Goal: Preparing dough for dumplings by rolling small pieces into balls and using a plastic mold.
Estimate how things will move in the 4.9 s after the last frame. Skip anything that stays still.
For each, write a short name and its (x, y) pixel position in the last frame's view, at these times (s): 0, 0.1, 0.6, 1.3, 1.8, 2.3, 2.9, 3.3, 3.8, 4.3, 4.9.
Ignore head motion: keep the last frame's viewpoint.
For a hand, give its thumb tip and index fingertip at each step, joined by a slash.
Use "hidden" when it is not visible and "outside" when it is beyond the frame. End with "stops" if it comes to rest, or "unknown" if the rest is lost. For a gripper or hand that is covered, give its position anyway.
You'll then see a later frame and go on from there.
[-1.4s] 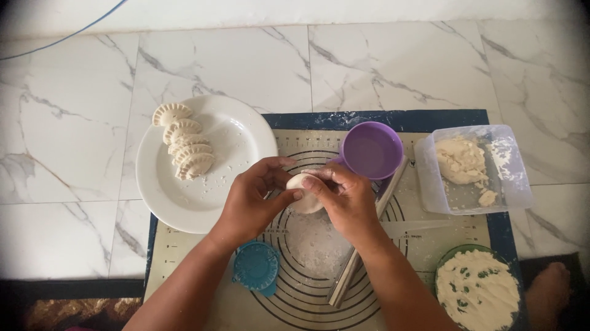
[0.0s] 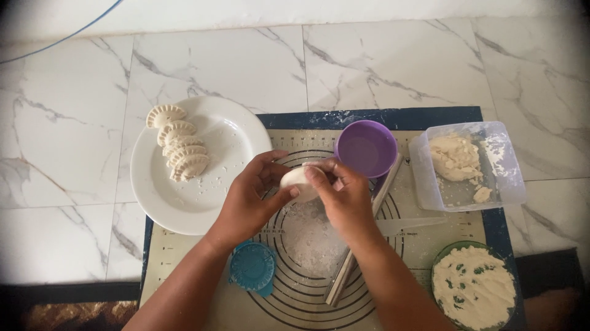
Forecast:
small white dough piece: (300, 184) (303, 187) (305, 184) (338, 182) (337, 184) (341, 193) (344, 200) (318, 178) (333, 195) (323, 185) (336, 198)
left hand: (297, 194)/(286, 154) (296, 192)/(288, 156) (297, 195)/(287, 157) (270, 167)/(269, 144) (271, 168)/(276, 151) (275, 169)/(281, 157) stops
right hand: (308, 173)/(305, 173) (304, 175)/(304, 164) (305, 178)/(306, 170) (345, 173)/(339, 165) (360, 158)/(333, 158) (350, 152)/(340, 177) (346, 158)/(347, 195) (337, 159)/(315, 146) (338, 160)/(326, 177) (336, 157)/(315, 148) (335, 159)/(331, 184)

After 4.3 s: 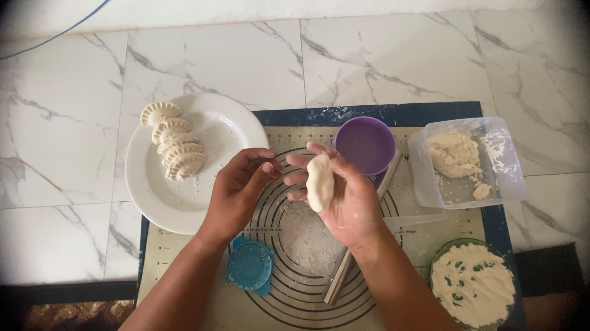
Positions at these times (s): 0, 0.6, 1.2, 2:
small white dough piece: (320, 182) (333, 195) (331, 183) (325, 189)
right hand: (332, 154)/(311, 144) (332, 156)/(328, 182) (339, 155)/(321, 153) (338, 159)/(321, 176)

